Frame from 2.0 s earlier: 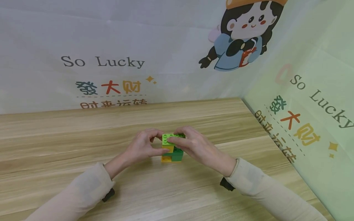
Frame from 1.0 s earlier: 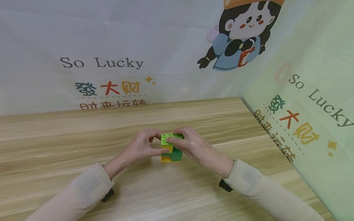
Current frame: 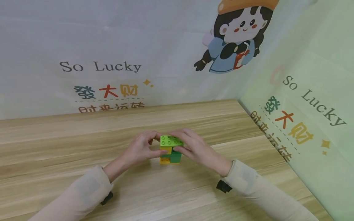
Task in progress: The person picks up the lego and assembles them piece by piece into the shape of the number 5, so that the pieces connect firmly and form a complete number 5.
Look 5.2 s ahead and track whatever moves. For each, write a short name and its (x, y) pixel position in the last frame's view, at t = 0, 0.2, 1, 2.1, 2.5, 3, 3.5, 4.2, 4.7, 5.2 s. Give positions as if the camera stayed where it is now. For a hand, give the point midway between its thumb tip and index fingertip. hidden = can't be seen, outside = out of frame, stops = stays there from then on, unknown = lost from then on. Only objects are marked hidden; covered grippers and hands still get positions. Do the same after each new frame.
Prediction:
lime green flat lego plate: (172, 141) (172, 140) (171, 141) (172, 141) (172, 141) (171, 132) (170, 127) (170, 123) stops
yellow and green lego assembly: (170, 155) (171, 155) (171, 155) (171, 155) (171, 155) (170, 150) (170, 145) (170, 141) (170, 139) (170, 138)
left hand: (163, 145) (163, 145) (156, 147) (159, 147) (159, 147) (159, 142) (160, 137) (159, 134) stops
right hand: (168, 140) (171, 140) (179, 149) (176, 150) (175, 150) (175, 145) (174, 142) (173, 140) stops

